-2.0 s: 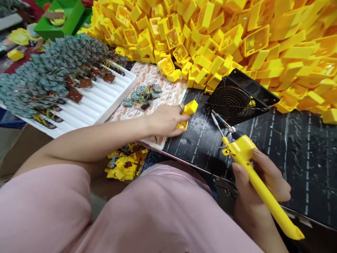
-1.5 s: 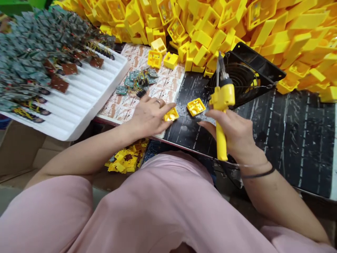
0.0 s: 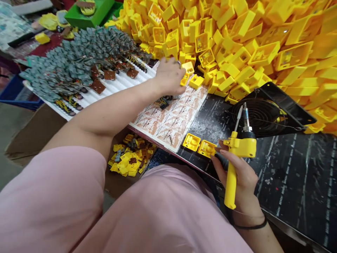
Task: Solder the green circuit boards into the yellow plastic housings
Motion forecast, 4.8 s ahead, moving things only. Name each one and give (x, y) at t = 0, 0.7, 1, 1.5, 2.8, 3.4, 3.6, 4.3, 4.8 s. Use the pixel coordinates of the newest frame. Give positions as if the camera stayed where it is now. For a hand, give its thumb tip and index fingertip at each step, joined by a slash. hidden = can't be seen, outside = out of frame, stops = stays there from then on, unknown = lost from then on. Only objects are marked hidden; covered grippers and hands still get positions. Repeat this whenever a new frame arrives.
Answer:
yellow soldering gun: (240, 148) (210, 128) (218, 135) (240, 156) hidden (218, 172) (222, 172) (237, 168) (231, 169)
green circuit board with wires: hidden (188, 59) (169, 139) hidden hidden hidden hidden hidden hidden
left hand: (183, 87)/(179, 80) (184, 66)/(186, 66) (165, 128)/(169, 132) (178, 130)/(169, 125) (183, 141)/(182, 142) (184, 141)/(181, 141) (183, 141)/(181, 141) (184, 141)/(181, 140) (185, 138)/(185, 137)
right hand: (212, 157)/(219, 149) (191, 146)/(191, 135) (194, 151)/(198, 141) (228, 174)/(275, 156) unknown

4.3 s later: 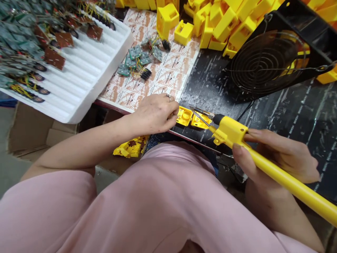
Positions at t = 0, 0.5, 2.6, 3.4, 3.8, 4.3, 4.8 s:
yellow soldering gun: (231, 133) (225, 135) (224, 105) (233, 96) (220, 78) (225, 72) (223, 79)
green and brown circuit board: hidden hidden hidden (165, 77) (187, 98) (190, 96) (193, 94)
brown-backed circuit board: hidden hidden hidden (178, 73) (179, 90) (156, 81) (156, 84)
left hand: (173, 114)/(172, 115) (174, 110)/(175, 111) (131, 64)/(138, 61) (169, 57)/(174, 64) (175, 84)/(177, 88) (157, 71)/(157, 70) (177, 98)/(177, 109)
right hand: (228, 142)/(242, 133) (225, 144)/(250, 130) (198, 128)/(202, 117) (192, 121)/(203, 108) (189, 107)/(195, 94) (202, 103)/(196, 88) (189, 108)/(200, 92)

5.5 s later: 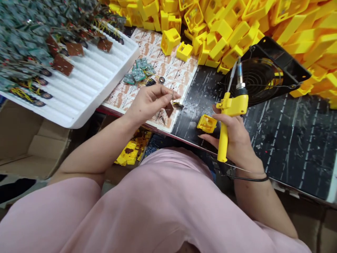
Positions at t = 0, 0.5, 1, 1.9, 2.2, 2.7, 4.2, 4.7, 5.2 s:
yellow soldering gun: (234, 106) (235, 119) (263, 146) (245, 139) (239, 137) (239, 143) (224, 141) (241, 139) (255, 139)
yellow plastic housing: (207, 124) (196, 120) (195, 121) (195, 121) (195, 120) (185, 125) stops
left hand: (177, 97)/(174, 102) (189, 116)/(188, 119) (189, 113)/(188, 113) (190, 113)/(186, 113) (191, 119)/(190, 113) (188, 116)/(187, 120) (190, 116)/(183, 118) (189, 115)/(183, 118) (184, 113)/(190, 101)
right hand: (200, 134)/(208, 117) (206, 137)/(211, 128) (274, 153)/(285, 135) unknown

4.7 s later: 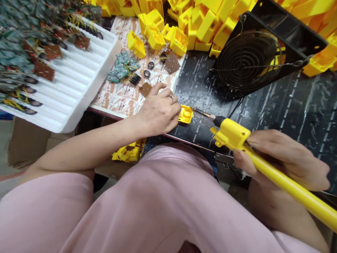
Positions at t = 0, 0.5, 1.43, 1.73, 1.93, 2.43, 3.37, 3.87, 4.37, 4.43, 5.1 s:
yellow soldering gun: (232, 135) (248, 134) (291, 131) (273, 112) (244, 97) (217, 80) (258, 117) (244, 132) (235, 135) (233, 137) (217, 134)
yellow plastic housing: (178, 41) (178, 41) (185, 51) (198, 101) (198, 101) (198, 109) (192, 111) stops
green circuit board with wires: (171, 63) (171, 63) (171, 63) (171, 63) (171, 63) (181, 101) hidden hidden hidden hidden hidden
left hand: (178, 110)/(172, 114) (170, 109)/(176, 95) (187, 68)/(188, 54) (180, 94)/(196, 77) (166, 86)/(176, 84) (175, 102)/(176, 104) (182, 105)/(182, 109) (183, 106)/(181, 109) (184, 107)/(182, 111) (184, 107)/(181, 112) (184, 109)/(179, 110)

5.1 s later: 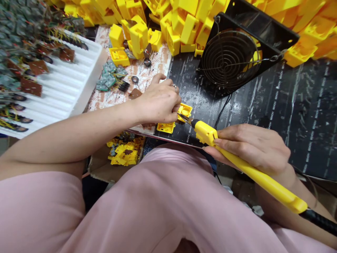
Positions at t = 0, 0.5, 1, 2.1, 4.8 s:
yellow soldering gun: (206, 134) (225, 130) (282, 132) (195, 87) hidden
yellow plastic housing: (166, 126) (166, 126) (166, 126) (90, 141) hidden
yellow plastic housing: (184, 112) (184, 112) (184, 112) (112, 148) hidden
left hand: (175, 111)/(170, 112) (174, 111)/(170, 113) (161, 87)/(166, 79) (93, 135)/(111, 132) (128, 151)/(134, 151)
right hand: (208, 147)/(216, 150) (225, 146)/(228, 140) (281, 151)/(319, 130) (172, 114)/(163, 106) unknown

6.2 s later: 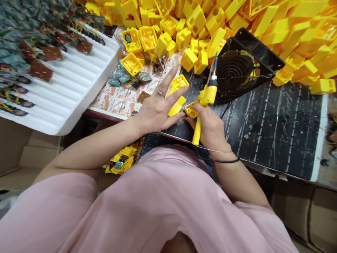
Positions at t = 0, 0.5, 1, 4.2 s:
yellow soldering gun: (208, 96) (211, 104) (217, 112) hidden
yellow plastic housing: (192, 110) (197, 121) (197, 126) (183, 124)
yellow plastic housing: (176, 106) (179, 111) (173, 122) (168, 119)
left hand: (181, 114)/(187, 91) (177, 106)/(180, 99) (171, 116)/(167, 109) (159, 116)/(163, 117)
right hand: (188, 120)/(191, 110) (190, 125)/(195, 114) (194, 135)/(197, 120) unknown

